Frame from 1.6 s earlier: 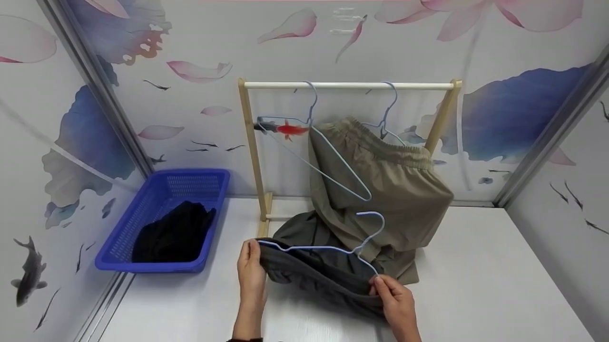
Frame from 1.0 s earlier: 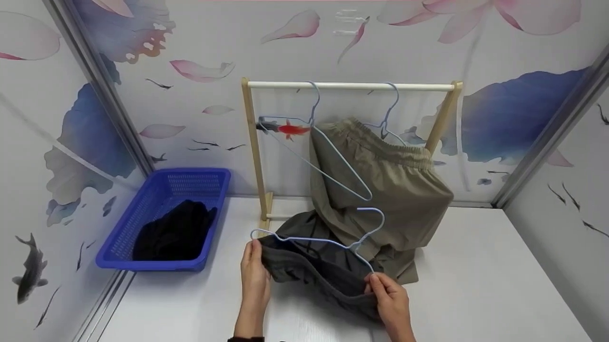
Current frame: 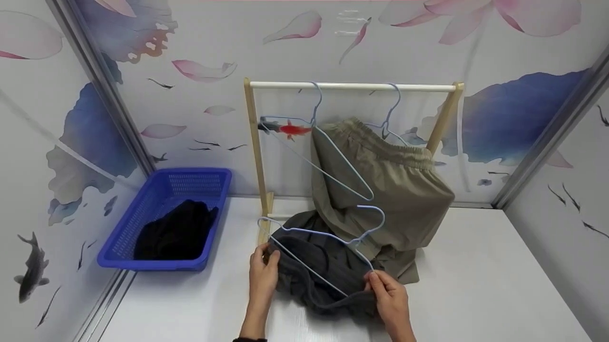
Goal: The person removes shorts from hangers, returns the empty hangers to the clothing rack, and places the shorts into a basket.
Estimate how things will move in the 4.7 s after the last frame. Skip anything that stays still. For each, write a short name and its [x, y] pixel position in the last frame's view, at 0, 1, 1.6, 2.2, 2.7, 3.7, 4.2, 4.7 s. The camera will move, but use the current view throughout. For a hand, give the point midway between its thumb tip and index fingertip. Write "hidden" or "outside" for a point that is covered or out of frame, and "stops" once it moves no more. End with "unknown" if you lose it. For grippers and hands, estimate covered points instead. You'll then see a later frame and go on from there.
light blue wire hanger: [335, 251] [334, 250] [331, 252] [324, 261] [320, 265] [311, 263] [307, 266] [307, 267]
left hand: [279, 247] [281, 245] [308, 237] [332, 245] [335, 257] [325, 250] [319, 253] [317, 253]

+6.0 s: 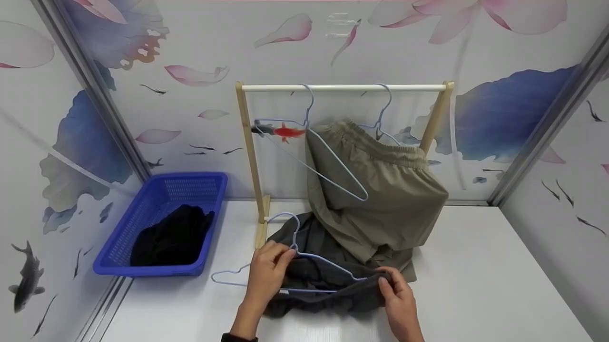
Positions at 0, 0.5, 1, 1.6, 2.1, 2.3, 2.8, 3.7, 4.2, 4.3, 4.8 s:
light blue wire hanger: [293, 271] [291, 268] [290, 266] [282, 260] [283, 261] [285, 261] [290, 263] [304, 266] [309, 266] stops
left hand: [300, 253] [296, 251] [294, 249] [287, 245] [286, 245] [288, 245] [294, 246] [310, 251] unknown
right hand: [382, 271] [388, 269] [391, 267] [393, 267] [389, 270] [385, 272] [380, 274] [387, 275] [375, 279] [374, 283] [375, 291]

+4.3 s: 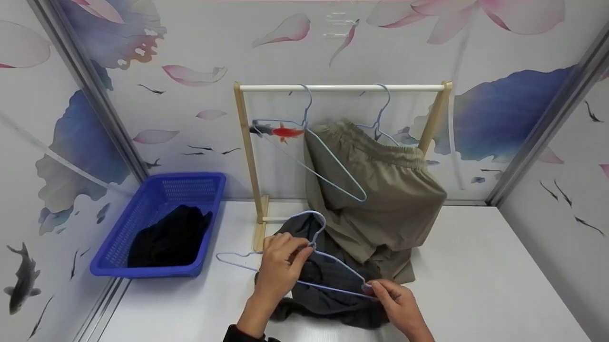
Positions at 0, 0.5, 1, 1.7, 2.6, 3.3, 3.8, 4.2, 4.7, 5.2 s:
light blue wire hanger: [307, 266] [310, 264] [316, 259] [332, 244] [356, 228] [364, 219] [364, 209] [363, 199] [360, 185] [358, 166]
right hand: [373, 283] [373, 292] [381, 293] [394, 288] [411, 281] [417, 271] [419, 260] [419, 251] [417, 235] [416, 217]

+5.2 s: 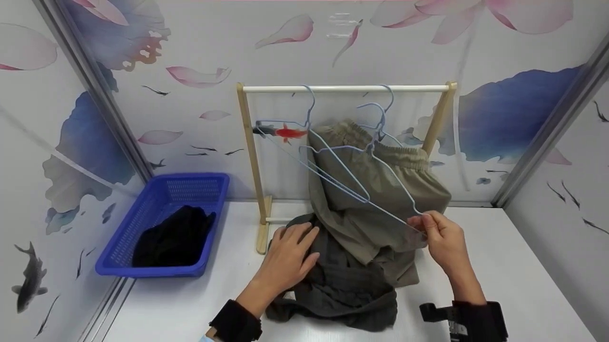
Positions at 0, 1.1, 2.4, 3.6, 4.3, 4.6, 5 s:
dark gray shorts: [325, 276] [325, 276] [325, 276] [321, 273] [318, 271] [316, 272] [310, 276]
light blue wire hanger: [362, 167] [356, 154] stops
left hand: [323, 240] [326, 244] [349, 290] [337, 270] [337, 268] [336, 273] [330, 276]
right hand: [420, 218] [410, 200] [404, 229] [378, 260] [371, 269] [366, 272] [365, 274]

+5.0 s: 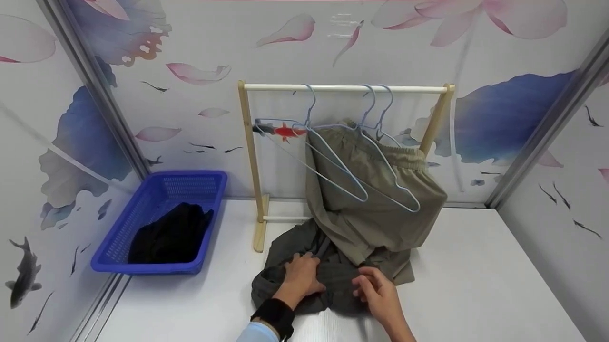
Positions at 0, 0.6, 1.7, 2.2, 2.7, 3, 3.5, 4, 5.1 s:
dark gray shorts: [307, 274] [303, 287] [289, 257] [296, 268] [308, 280] [309, 280] [307, 281] [303, 284] [279, 267]
left hand: [327, 274] [305, 277] [284, 225] [292, 232] [318, 256] [330, 273] [334, 280] [321, 281] [277, 258]
right hand: [362, 272] [362, 274] [360, 275] [362, 275] [368, 274] [370, 274] [371, 273] [365, 274] [348, 270]

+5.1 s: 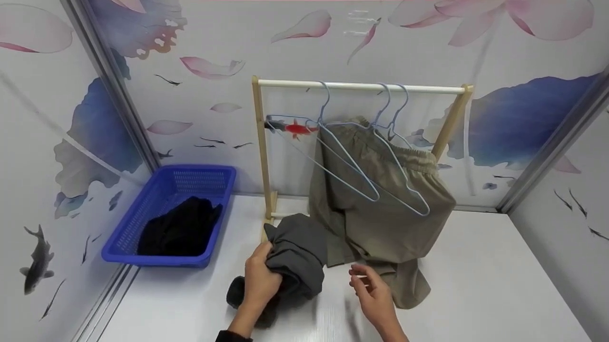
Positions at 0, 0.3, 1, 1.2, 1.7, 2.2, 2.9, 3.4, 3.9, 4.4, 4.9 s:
dark gray shorts: [287, 264] [278, 257] [258, 249] [248, 247] [234, 231] [219, 215] [194, 202] [181, 201] [183, 206] [186, 210] [187, 212]
left hand: [285, 256] [273, 249] [246, 243] [239, 239] [221, 224] [202, 208] [175, 196] [164, 194] [171, 202] [185, 213] [199, 216]
right hand: [356, 270] [349, 267] [345, 267] [345, 268] [345, 265] [342, 257] [342, 258] [345, 260] [343, 262] [336, 261] [324, 258]

